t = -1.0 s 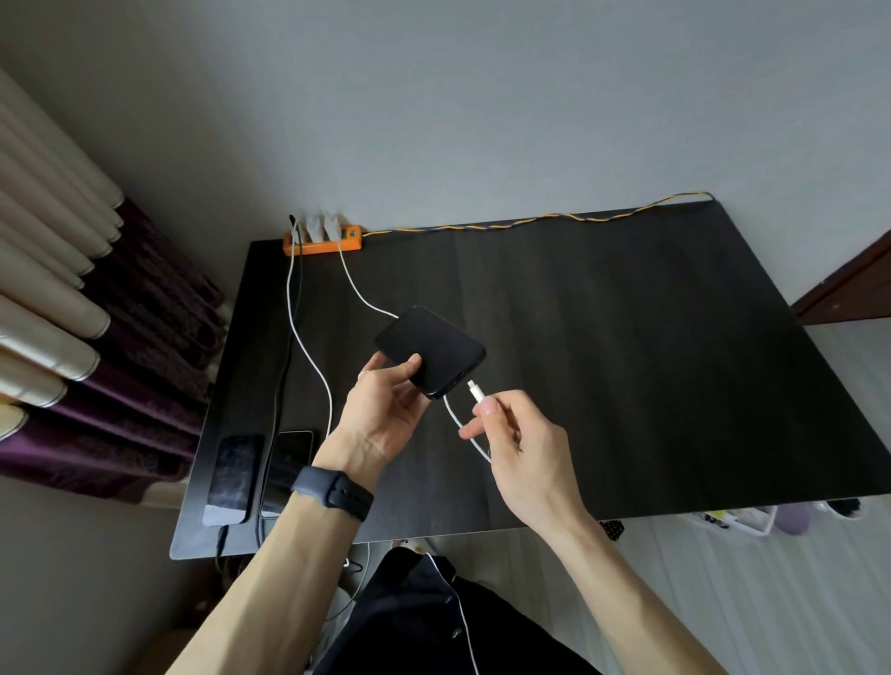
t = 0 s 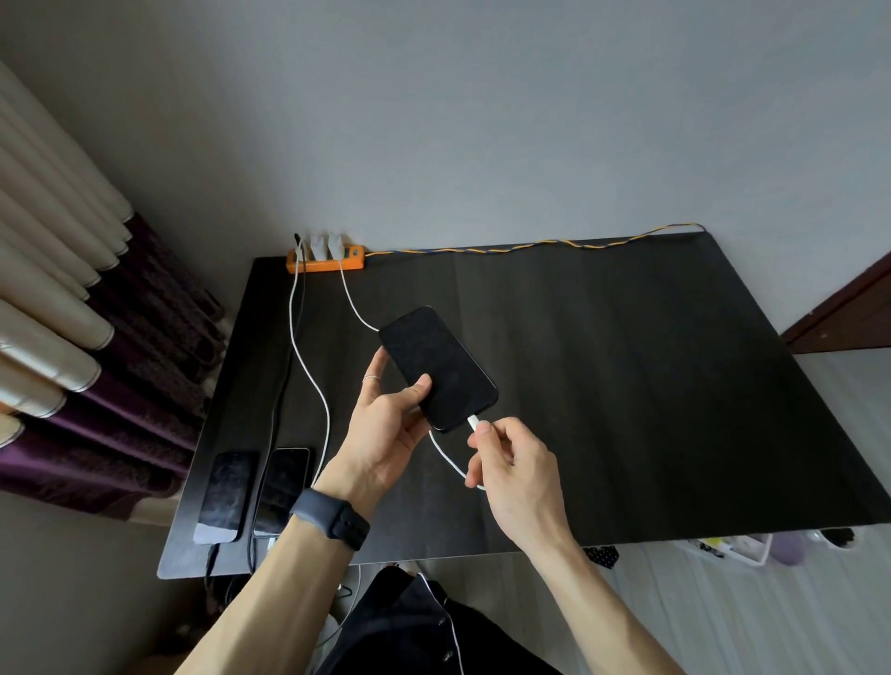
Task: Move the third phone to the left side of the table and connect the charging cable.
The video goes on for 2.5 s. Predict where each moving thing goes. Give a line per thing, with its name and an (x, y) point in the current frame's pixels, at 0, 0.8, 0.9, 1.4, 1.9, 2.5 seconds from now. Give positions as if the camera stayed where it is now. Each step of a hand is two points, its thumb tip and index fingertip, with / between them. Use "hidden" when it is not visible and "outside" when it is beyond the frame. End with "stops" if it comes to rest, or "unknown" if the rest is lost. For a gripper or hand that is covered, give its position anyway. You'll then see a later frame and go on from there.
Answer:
black smartphone: (437, 367) (387, 440) (365, 464) (358, 489) (357, 485) (348, 484)
white charging cable: (443, 454) (413, 399) (415, 401) (397, 409) stops
left hand: (433, 382)/(406, 342) (377, 456)/(358, 406) (357, 480)/(338, 433) (340, 505)/(332, 462) (378, 514)/(343, 469) (372, 514)/(338, 468)
right hand: (484, 422)/(474, 448) (397, 540)/(431, 550) (413, 581)/(454, 568) (417, 566)/(421, 545) (450, 547)/(455, 504) (459, 561)/(456, 507)

